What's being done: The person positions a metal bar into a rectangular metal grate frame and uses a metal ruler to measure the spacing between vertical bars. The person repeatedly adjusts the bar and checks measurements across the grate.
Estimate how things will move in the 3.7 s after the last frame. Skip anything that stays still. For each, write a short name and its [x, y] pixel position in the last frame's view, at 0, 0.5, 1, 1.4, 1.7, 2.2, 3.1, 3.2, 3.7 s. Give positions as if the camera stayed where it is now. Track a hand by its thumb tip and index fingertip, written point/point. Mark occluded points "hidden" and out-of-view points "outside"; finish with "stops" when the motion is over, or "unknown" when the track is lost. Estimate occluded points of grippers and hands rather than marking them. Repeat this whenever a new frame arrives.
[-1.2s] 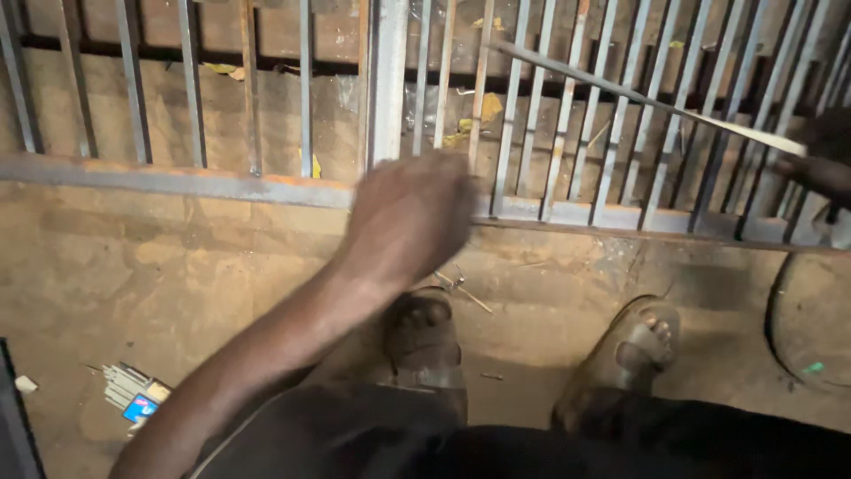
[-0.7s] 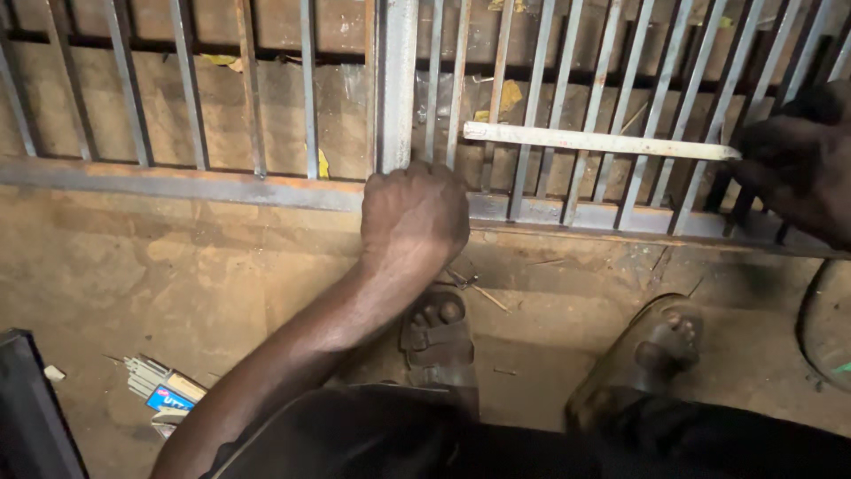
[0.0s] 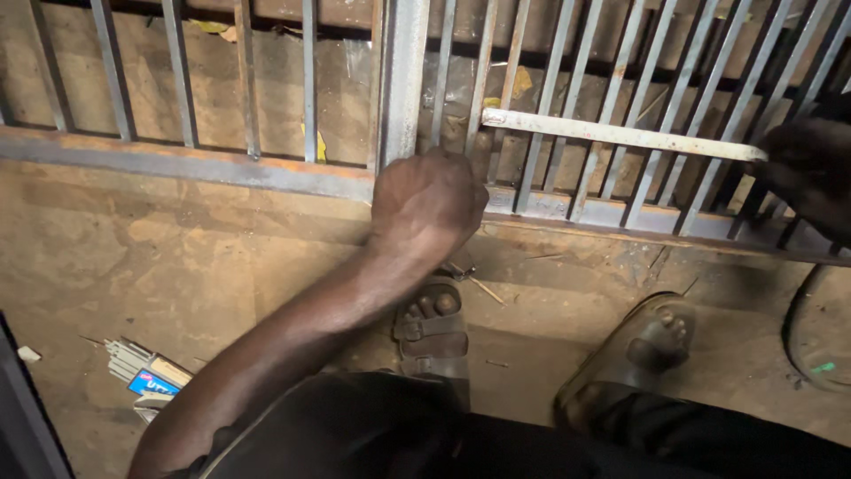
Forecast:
white metal measuring tape: [622, 136] [620, 138] [633, 131] [583, 131] [566, 126] [570, 129] [611, 107] [637, 114] [630, 122]
thin square metal bar: [481, 73] [478, 79] [485, 76] [483, 72] [476, 77] [477, 77] [475, 68] [478, 70] [490, 46]
left hand: [471, 178]/[456, 194] [459, 165]/[459, 174] [456, 189]/[458, 200] [462, 183]/[459, 190] [461, 179]/[456, 189] [462, 185]/[451, 189] [459, 179]/[456, 188] [461, 176]/[458, 185] [469, 172]/[461, 184]
right hand: [751, 163]/[755, 161] [745, 164]/[760, 157] [760, 156]/[776, 151] [740, 156]/[742, 153] [699, 153]/[704, 147] [699, 160]/[708, 157] [754, 145]/[768, 137] [775, 140]/[791, 133] [786, 158]/[801, 127]

